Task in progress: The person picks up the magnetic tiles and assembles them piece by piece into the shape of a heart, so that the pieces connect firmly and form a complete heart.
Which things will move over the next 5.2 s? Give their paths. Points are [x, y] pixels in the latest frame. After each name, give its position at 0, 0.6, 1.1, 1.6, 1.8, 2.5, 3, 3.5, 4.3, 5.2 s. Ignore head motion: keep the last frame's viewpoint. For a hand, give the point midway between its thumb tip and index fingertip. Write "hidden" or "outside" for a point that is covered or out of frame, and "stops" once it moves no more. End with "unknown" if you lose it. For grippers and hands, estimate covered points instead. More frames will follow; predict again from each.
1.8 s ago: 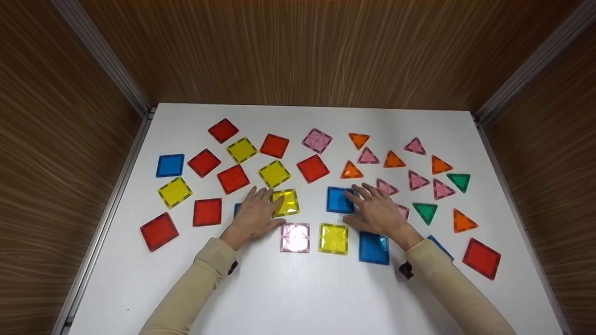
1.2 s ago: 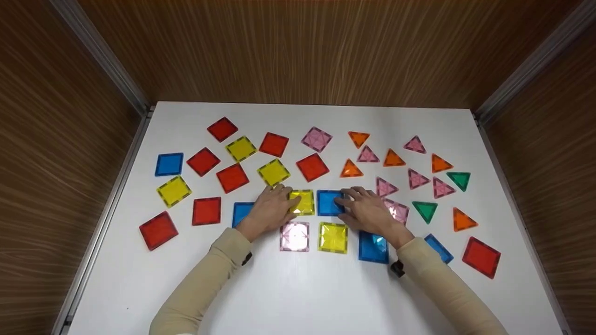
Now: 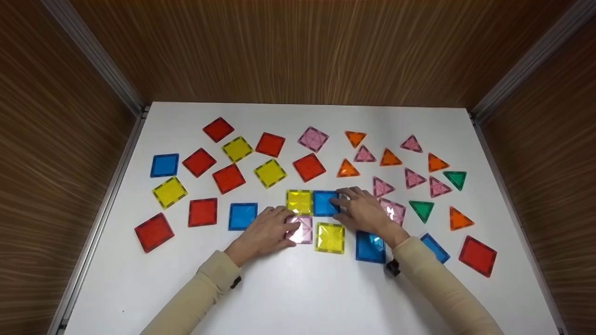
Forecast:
blue square tile: [371, 247] [371, 247] [371, 247] [368, 247] [371, 246] [362, 228] [350, 204] [343, 201] stops
pink square tile: [392, 213] [392, 213] [392, 213] [392, 213] [392, 213] [392, 213] [392, 213] [392, 213] [385, 214] [380, 226]
right hand: [335, 206] [337, 233] [331, 236] [349, 237] [362, 244] [359, 222] [355, 191] [351, 188] [382, 203] [380, 217]

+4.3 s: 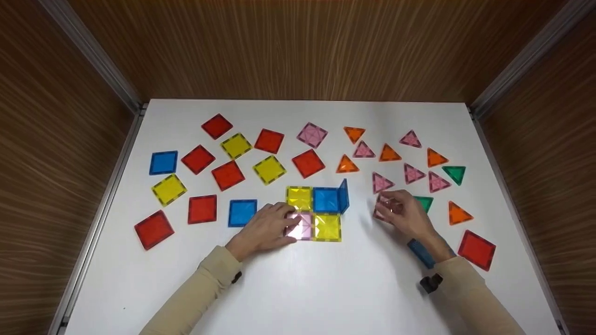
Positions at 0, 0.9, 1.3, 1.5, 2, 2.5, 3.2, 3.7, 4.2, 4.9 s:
yellow square tile: [299, 198] [299, 198] [299, 198] [299, 198] [299, 198] [299, 198] [297, 206] [297, 223] [295, 225] [299, 240]
blue square tile: [326, 200] [326, 200] [326, 200] [326, 200] [326, 200] [326, 200] [321, 201] [313, 205] [315, 207] [304, 212]
pink square tile: [298, 226] [298, 226] [299, 226] [299, 226] [299, 226] [299, 226] [303, 234] [316, 245] [317, 245] [328, 246]
blue square tile: [344, 196] [344, 196] [344, 196] [344, 196] [344, 196] [344, 196] [338, 192] [325, 189] [326, 188] [309, 194]
pink square tile: [385, 208] [379, 220] [361, 227] [354, 228] [345, 225] [344, 225] [348, 219] [345, 207] [347, 207] [335, 198]
left hand: [305, 226] [304, 227] [305, 227] [304, 227] [304, 226] [306, 222] [307, 211] [305, 225] [324, 181] [308, 186]
right hand: [382, 198] [379, 212] [367, 212] [359, 216] [351, 209] [351, 209] [351, 206] [348, 198] [359, 205] [349, 192]

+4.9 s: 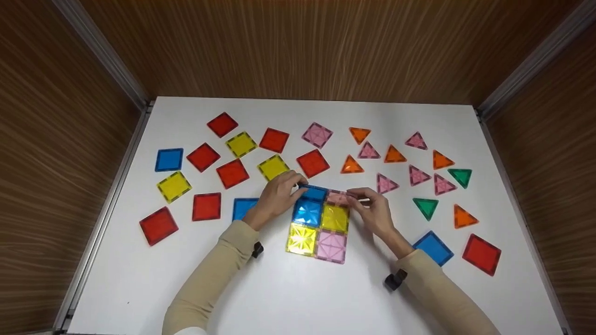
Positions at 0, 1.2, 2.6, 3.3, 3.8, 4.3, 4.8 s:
blue square tile: [433, 250] [430, 250] [351, 208] stops
red square tile: [481, 254] [481, 254] [481, 254] [481, 254] [481, 250] [479, 253] [433, 235]
right hand: [353, 193] [427, 245] [358, 198] [404, 209] [465, 238] [469, 246] [432, 221]

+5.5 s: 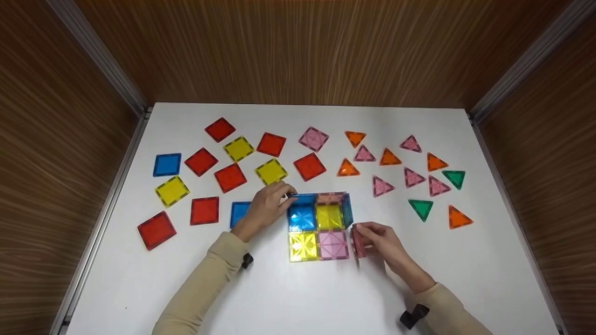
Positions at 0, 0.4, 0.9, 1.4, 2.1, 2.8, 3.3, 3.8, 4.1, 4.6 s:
blue square tile: [303, 200] [301, 199] [305, 198] [304, 196] [304, 196] [304, 196] [304, 196] [304, 196] [308, 192] [310, 191]
red square tile: [310, 167] [310, 167] [310, 167] [310, 167] [312, 166] [286, 160] [276, 193] [289, 208] [292, 205] [295, 203]
left hand: [302, 196] [302, 194] [304, 191] [311, 172] [321, 167] [296, 161] [283, 189] [295, 204] [300, 200] [288, 173]
right hand: [361, 224] [357, 218] [353, 199] [353, 199] [353, 199] [353, 199] [353, 198] [353, 199] [357, 197] [358, 196]

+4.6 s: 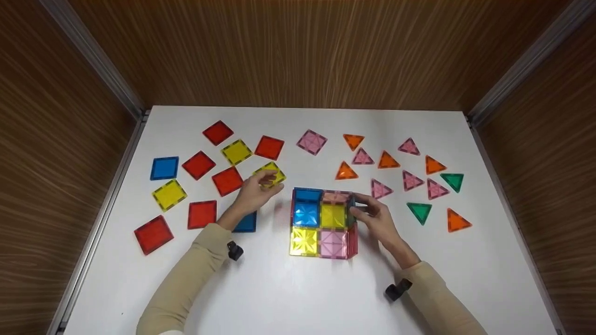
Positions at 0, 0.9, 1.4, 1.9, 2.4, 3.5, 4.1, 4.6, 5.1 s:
yellow square tile: [304, 242] [304, 242] [304, 242] [304, 242] [304, 242] [304, 241] [302, 233] [302, 232] [301, 222]
blue square tile: [306, 214] [306, 214] [306, 214] [306, 214] [306, 214] [307, 213] [314, 208] [313, 207] [324, 207]
pink square tile: [333, 244] [333, 244] [333, 244] [333, 244] [333, 244] [333, 244] [329, 246] [329, 245] [317, 245]
yellow square tile: [333, 216] [333, 216] [333, 216] [333, 216] [333, 216] [334, 216] [339, 219] [338, 219] [339, 229]
blue square tile: [308, 195] [308, 195] [308, 195] [308, 195] [308, 195] [310, 193] [320, 190] [320, 190] [337, 193]
pink square tile: [336, 197] [336, 197] [336, 197] [336, 197] [336, 197] [338, 197] [346, 201] [346, 200] [355, 218]
blue square tile: [351, 210] [352, 210] [352, 210] [351, 211] [352, 211] [352, 211] [356, 220] [357, 220] [354, 238]
red square tile: [353, 242] [353, 242] [353, 242] [353, 242] [353, 242] [352, 242] [347, 248] [346, 248] [328, 256]
red square tile: [292, 207] [292, 207] [292, 207] [292, 207] [292, 207] [295, 203] [302, 195] [302, 195] [318, 188]
yellow square tile: [270, 175] [271, 174] [271, 175] [270, 207] [283, 233] [290, 235] [289, 225] [290, 224] [294, 204]
left hand: [286, 177] [283, 174] [281, 174] [278, 198] [290, 220] [299, 222] [297, 215] [293, 225] [292, 205]
right hand: [357, 199] [357, 200] [356, 200] [356, 200] [356, 199] [358, 200] [364, 204] [350, 188] [357, 203]

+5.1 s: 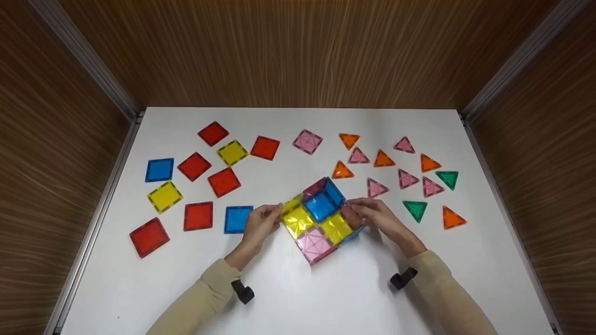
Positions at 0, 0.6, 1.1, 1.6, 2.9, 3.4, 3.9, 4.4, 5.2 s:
yellow square tile: [298, 221] [306, 209] stops
pink square tile: [314, 245] [307, 234] stops
blue square tile: [333, 193] [348, 199] stops
blue square tile: [351, 236] [340, 245] stops
red square tile: [325, 255] [309, 247] stops
red square tile: [315, 188] [332, 189] stops
yellow square tile: [291, 204] [305, 191] stops
red square tile: [264, 148] [264, 148] [264, 148] [266, 148] [271, 149] [272, 156] [274, 192] [290, 204] [294, 198]
left hand: [288, 205] [299, 186] [281, 159] [269, 137] [280, 146] [280, 153] [281, 184] [296, 197] [292, 164]

